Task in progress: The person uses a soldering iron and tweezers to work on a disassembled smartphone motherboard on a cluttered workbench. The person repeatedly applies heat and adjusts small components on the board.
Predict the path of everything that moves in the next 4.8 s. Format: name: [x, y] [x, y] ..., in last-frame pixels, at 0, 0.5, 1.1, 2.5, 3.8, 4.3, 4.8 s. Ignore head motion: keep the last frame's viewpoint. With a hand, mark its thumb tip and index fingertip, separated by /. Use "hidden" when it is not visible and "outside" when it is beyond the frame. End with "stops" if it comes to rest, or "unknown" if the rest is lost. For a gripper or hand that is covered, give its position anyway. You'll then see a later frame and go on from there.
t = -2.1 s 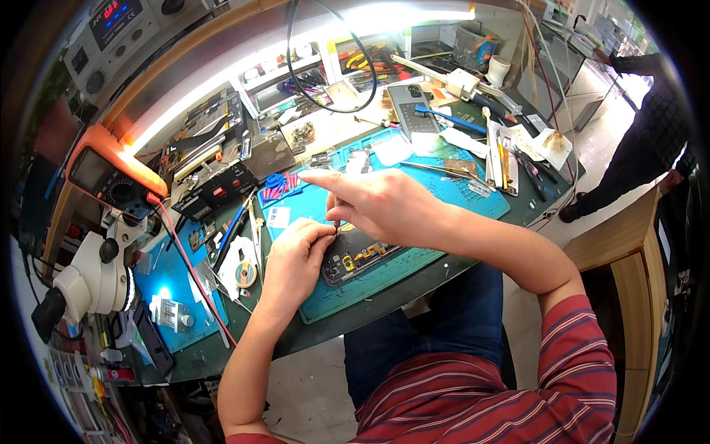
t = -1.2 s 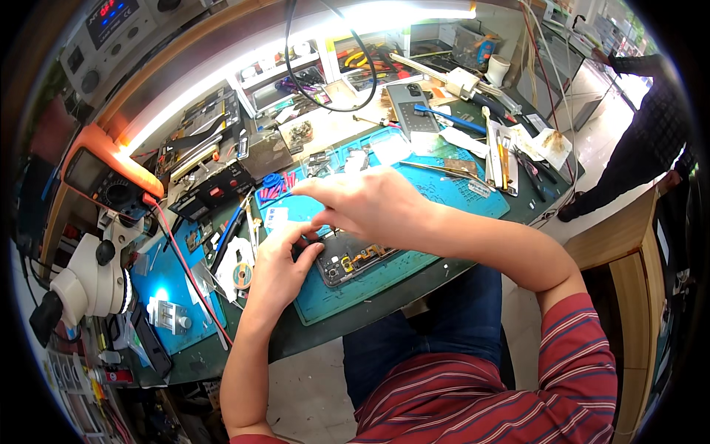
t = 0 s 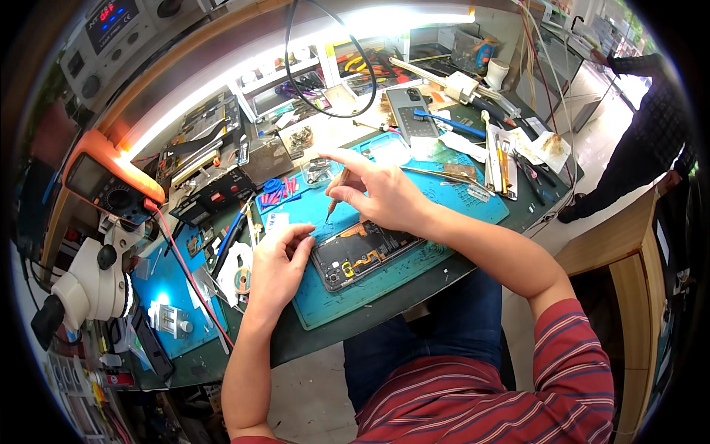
precision screwdriver: [337, 193] [333, 199] [336, 218] [307, 257] [348, 195] [340, 209] [355, 247]
left hand: [310, 240]/[311, 229] [317, 240]/[314, 235] [319, 256]/[316, 251] [310, 281]/[314, 265] [307, 253]/[309, 236] [323, 248]/[319, 243] [346, 282]/[347, 272]
right hand: [335, 193]/[323, 152] [330, 203]/[316, 155] [336, 227]/[311, 185] [316, 269]/[279, 232] [348, 192]/[336, 153] [341, 213]/[320, 163] [358, 257]/[323, 222]

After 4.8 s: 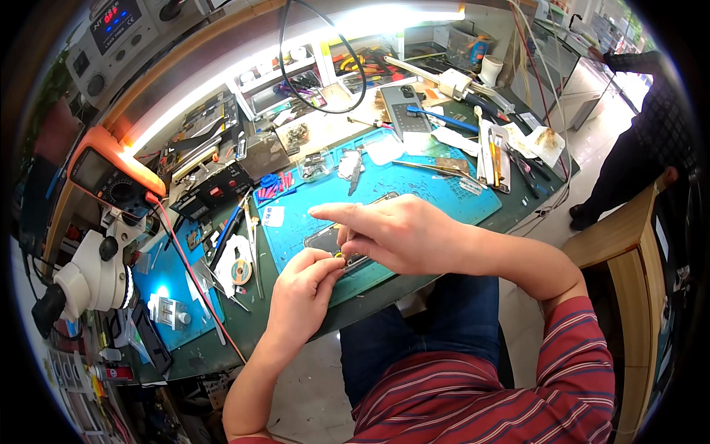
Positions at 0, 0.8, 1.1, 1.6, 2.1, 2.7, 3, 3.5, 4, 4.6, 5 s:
precision screwdriver: [347, 236] hidden hidden hidden hidden [341, 202] [343, 185] [337, 184] [340, 180] [332, 189] [317, 213]
left hand: [340, 273]/[341, 263] [329, 273]/[317, 240] [333, 280]/[317, 238] [333, 280]/[317, 238] [332, 281]/[317, 238] [330, 277]/[319, 238] [308, 254]/[304, 233] [319, 226]/[315, 216] [317, 221]/[317, 214] [316, 232]/[310, 227] [307, 249]/[304, 245]
right hand: [350, 247]/[316, 212] [339, 261]/[298, 226] [344, 257]/[309, 209] [340, 256]/[297, 211] [332, 260]/[296, 215] [346, 204]/[318, 157] [342, 184]/[333, 146] [335, 183]/[327, 144] [338, 178]/[331, 142] [331, 189]/[318, 147] [324, 218]/[294, 186]

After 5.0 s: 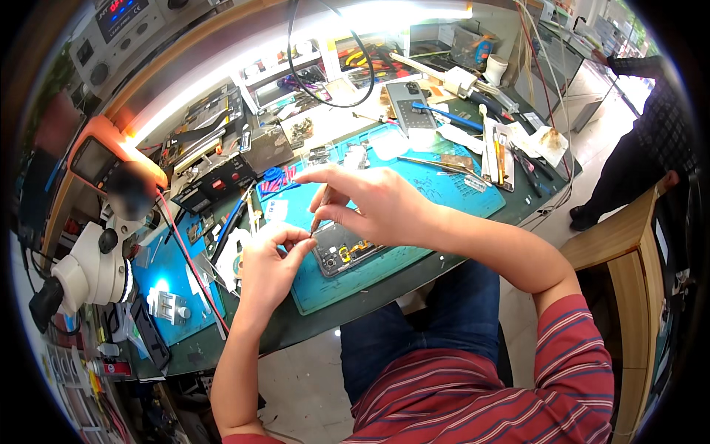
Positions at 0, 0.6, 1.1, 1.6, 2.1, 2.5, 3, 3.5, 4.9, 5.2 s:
precision screwdriver: [322, 206] [325, 238] [323, 234] [321, 230] [318, 226] [376, 150] [398, 138] [423, 155] [415, 176] [412, 180]
left hand: [309, 244]/[307, 239] [320, 267]/[330, 254] [304, 256]/[302, 227] [306, 257]/[304, 229] [305, 249]/[304, 225] [321, 220]/[318, 210] [313, 204]/[311, 199] [377, 198]/[374, 175] [384, 212]/[389, 183] [380, 209]/[386, 181]
right hand: [328, 212]/[299, 179] [329, 244]/[294, 210] [331, 237]/[301, 207] [326, 242]/[290, 204] [328, 231]/[288, 193] [378, 146]/[374, 112] [398, 131]/[394, 101] [416, 155]/[406, 113] [409, 179]/[390, 139] [405, 187]/[380, 153]

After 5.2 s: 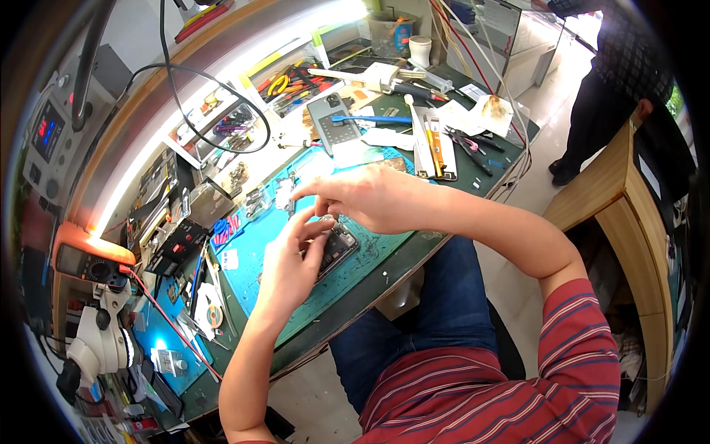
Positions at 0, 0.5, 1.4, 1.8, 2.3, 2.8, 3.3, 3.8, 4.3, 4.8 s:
precision screwdriver: [330, 206] [329, 199] [335, 193] [346, 187] [369, 184] [382, 175] [395, 165] stops
left hand: [317, 237]/[316, 208] [268, 267]/[262, 243] [289, 264]/[283, 241] [303, 269]/[294, 232] [357, 296]/[325, 241] [357, 289]/[325, 243] [395, 289]/[411, 258] [280, 356]/[273, 343] [268, 285]/[262, 264] [216, 352]/[200, 340]
right hand: [330, 213]/[293, 189] [320, 215]/[291, 174] [329, 209]/[289, 170] [340, 190]/[311, 148] [365, 204]/[350, 165] [380, 190]/[368, 172] [394, 346]/[367, 323] [401, 186]/[387, 174] [314, 235]/[293, 224] [315, 234]/[286, 229]

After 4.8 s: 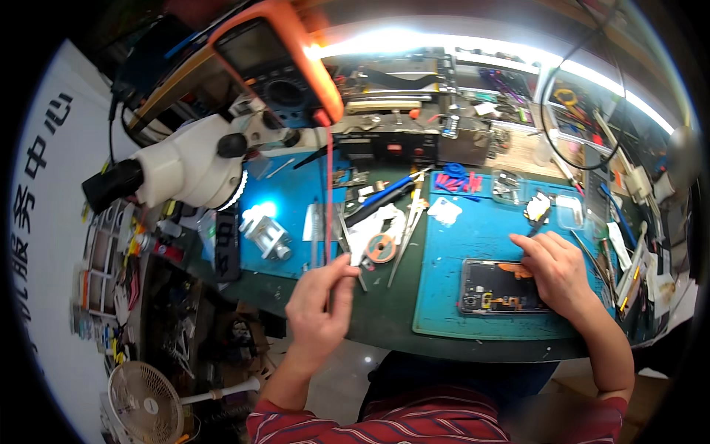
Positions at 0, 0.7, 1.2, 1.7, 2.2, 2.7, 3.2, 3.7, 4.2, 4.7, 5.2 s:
green-handled rotary tool with thin metal tip: hidden hidden hidden hidden hidden hidden hidden hidden hidden [173, 242] [175, 224]
left hand: [345, 280]/[345, 259] [220, 283]/[211, 266] [502, 323]/[513, 290] [511, 262]/[522, 238] [508, 254]/[516, 234] [509, 252]/[513, 237] [507, 245]/[520, 226] [423, 292]/[434, 282] [192, 285]/[180, 279] [198, 236]/[184, 230] [183, 236]/[177, 232]
right hand: [527, 262]/[516, 237] [536, 241]/[529, 219] [540, 232]/[533, 212] [556, 243]/[553, 220] [566, 270]/[569, 246] [544, 282]/[548, 254] [558, 365]/[565, 350] [570, 401]/[578, 385] [575, 365]/[575, 363] [564, 360]/[568, 355] [560, 355]/[563, 348]

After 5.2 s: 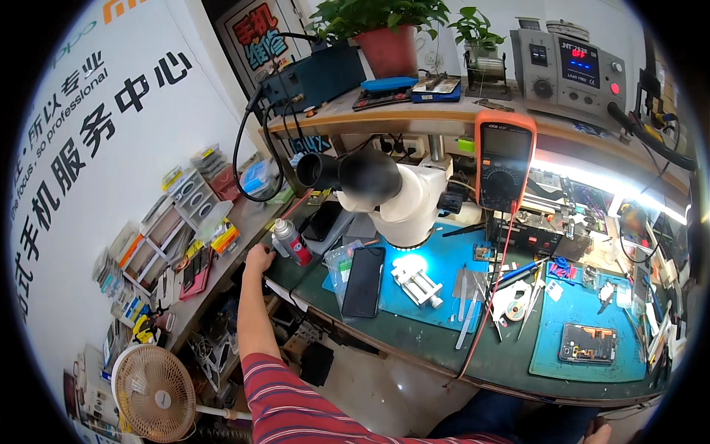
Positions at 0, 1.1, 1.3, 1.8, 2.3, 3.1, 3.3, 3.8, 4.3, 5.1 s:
green-handled rotary tool with thin metal tip: [267, 241] [525, 418] [590, 410] [603, 415] [588, 430] [638, 361] [636, 356] [636, 352] [635, 350] [627, 359]
left hand: [272, 256]/[264, 250] outside/[521, 418] [532, 431]/[545, 421] [571, 397]/[582, 390] [541, 414]/[546, 407] [569, 379]/[590, 333] [569, 388]/[586, 340] stops
right hand: [591, 423]/[594, 419] [517, 427]/[521, 408] [574, 421]/[582, 401] [588, 433]/[602, 406] outside/[591, 422] [636, 388]/[643, 355] [640, 378]/[641, 351] [646, 374]/[641, 347] [647, 372]/[641, 346] [636, 387]/[633, 355]

